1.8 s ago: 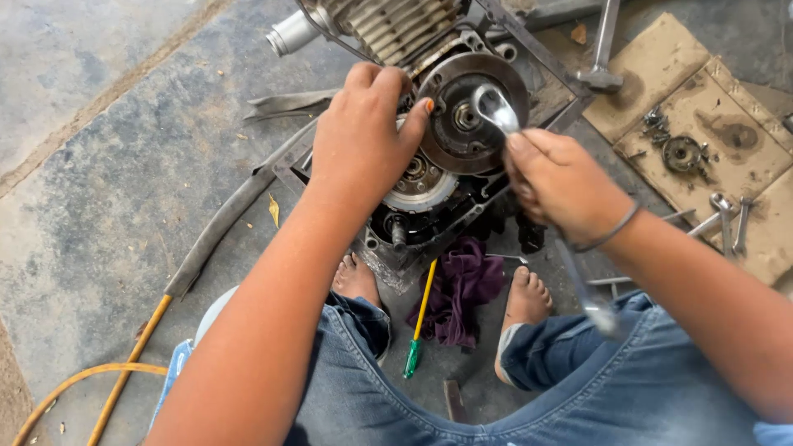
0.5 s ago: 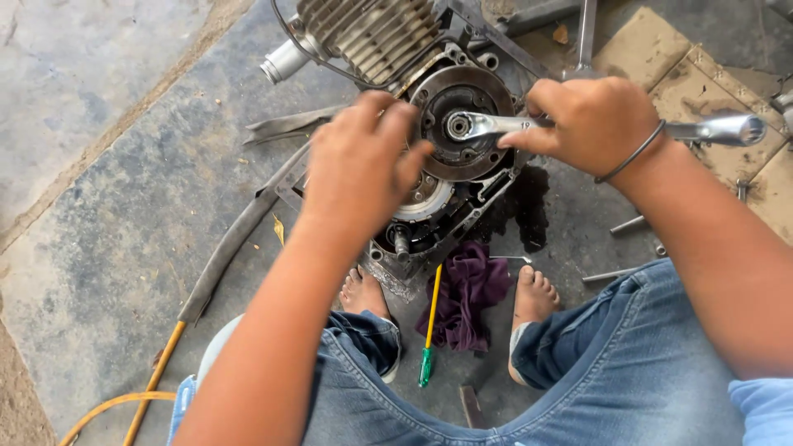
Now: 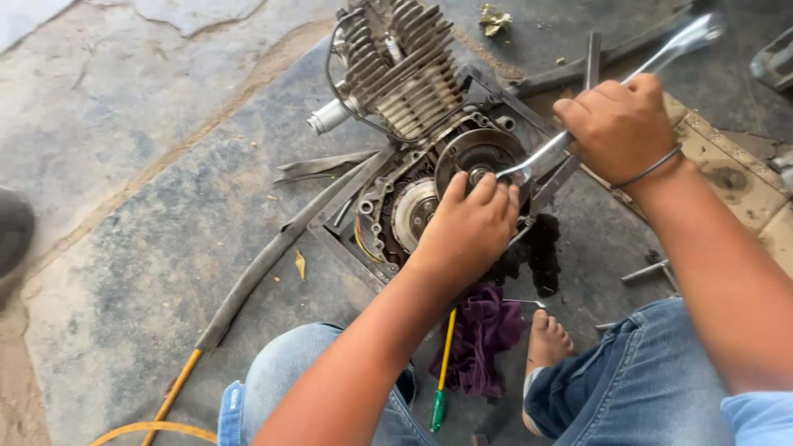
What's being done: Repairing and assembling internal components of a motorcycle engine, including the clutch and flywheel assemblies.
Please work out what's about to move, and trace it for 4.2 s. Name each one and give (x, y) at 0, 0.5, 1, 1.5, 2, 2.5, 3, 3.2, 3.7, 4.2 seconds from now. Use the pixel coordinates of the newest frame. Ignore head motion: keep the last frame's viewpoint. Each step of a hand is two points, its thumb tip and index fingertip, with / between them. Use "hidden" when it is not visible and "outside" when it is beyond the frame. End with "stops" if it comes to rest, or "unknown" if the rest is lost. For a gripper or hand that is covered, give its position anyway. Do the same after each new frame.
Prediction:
long silver ring spanner: (603, 105) (535, 247) (479, 273) (471, 311) (477, 288) (464, 267) (561, 217) (580, 153) (577, 100) (408, 144)
left hand: (501, 221)/(509, 183) (504, 211)/(475, 222) (448, 198)/(470, 216) (476, 230)/(474, 224) (479, 213)/(468, 201) (482, 211)/(461, 210) (494, 198)/(491, 152) (503, 202)/(511, 147) (529, 219)/(538, 189) (523, 246)/(535, 213)
right hand: (568, 117)/(563, 115) (507, 250)/(522, 243) (490, 361)/(481, 350) (475, 428)/(452, 380) (475, 385)/(463, 357) (528, 317)/(538, 309) unknown

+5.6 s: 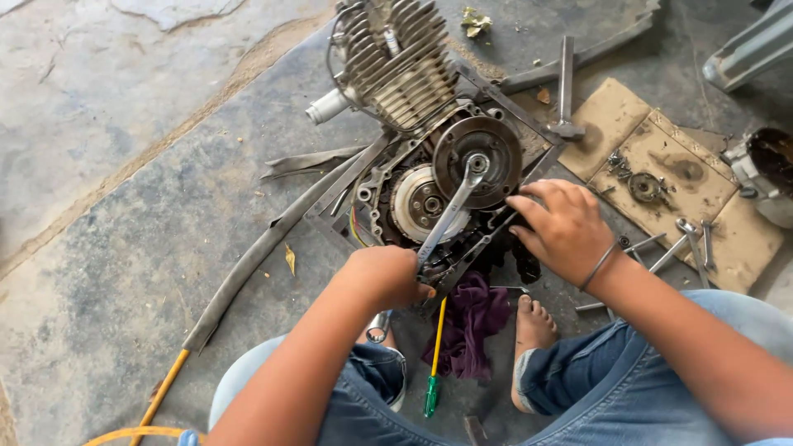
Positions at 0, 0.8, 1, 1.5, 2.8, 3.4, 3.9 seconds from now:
long silver ring spanner: (429, 245) (463, 272) (491, 266) (561, 106) (378, 115) (459, 265) (511, 226)
left hand: (432, 293)/(402, 278) (468, 276)/(454, 285) (483, 276)/(479, 281) (447, 162)/(427, 155) (361, 121)/(368, 96) (472, 282)/(457, 293) (528, 243)/(521, 237)
right hand: (514, 227)/(511, 197) (472, 285)/(456, 296) (480, 275)/(469, 301) (564, 87)/(576, 85) (551, 272)/(530, 249) (561, 313)/(548, 277) (519, 290)/(497, 280)

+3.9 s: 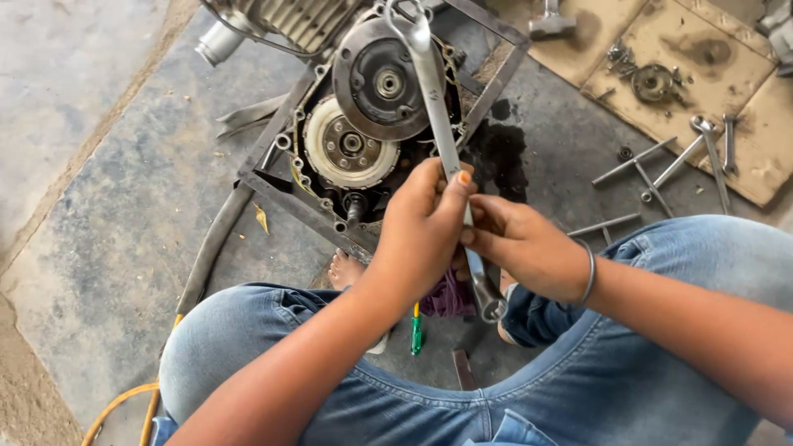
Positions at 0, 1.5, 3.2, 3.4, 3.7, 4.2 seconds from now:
long silver ring spanner: (449, 155) (616, 72) hidden (533, 100) (534, 105) (544, 110)
left hand: (463, 177)/(462, 168) (386, 114)/(397, 83) (408, 98)/(411, 85) (413, 96)/(413, 78) (415, 89)/(412, 90) (413, 92)/(405, 90)
right hand: (459, 235)/(441, 222) (582, 102)/(578, 111) unknown

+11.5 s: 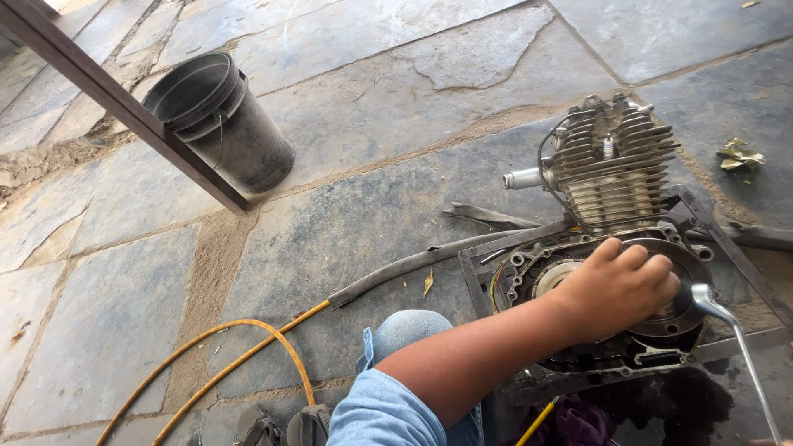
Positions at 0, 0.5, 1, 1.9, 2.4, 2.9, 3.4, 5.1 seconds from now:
long silver ring spanner: hidden hidden (731, 382) (768, 404) (792, 430) outside outside outside
flanged metal nut: hidden hidden hidden hidden (655, 265) (571, 255) hidden hidden
left hand: (651, 295)/(659, 282) (669, 294)/(652, 285) (644, 297)/(659, 288) (662, 308)/(667, 288) (668, 292)/(649, 259) (592, 223)/(586, 231) (564, 250)/(575, 263) (494, 235)/(490, 212)

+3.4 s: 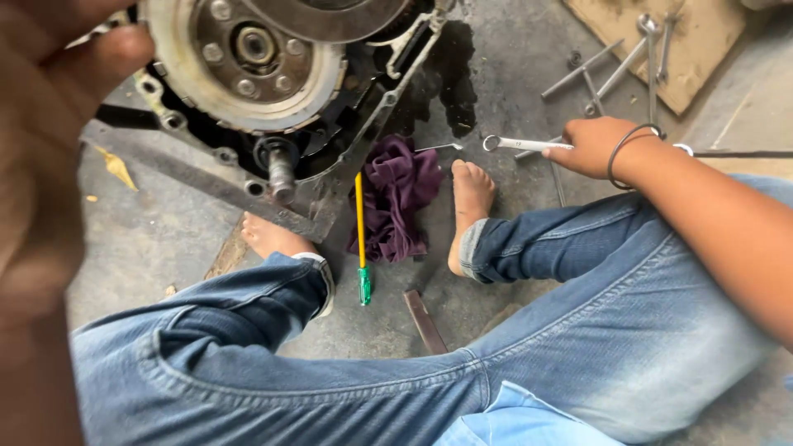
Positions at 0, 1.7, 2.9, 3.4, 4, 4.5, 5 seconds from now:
long silver ring spanner: (582, 147) (500, 168) stops
flanged metal nut: hidden hidden outside outside outside (222, 0) (226, 8)
small round bearing: (575, 59) (567, 23) outside outside outside outside outside
left hand: (48, 6)/(126, 19) outside outside outside outside outside (258, 4)/outside
right hand: (546, 154)/(572, 149) (548, 34)/(559, 19) outside outside outside outside outside

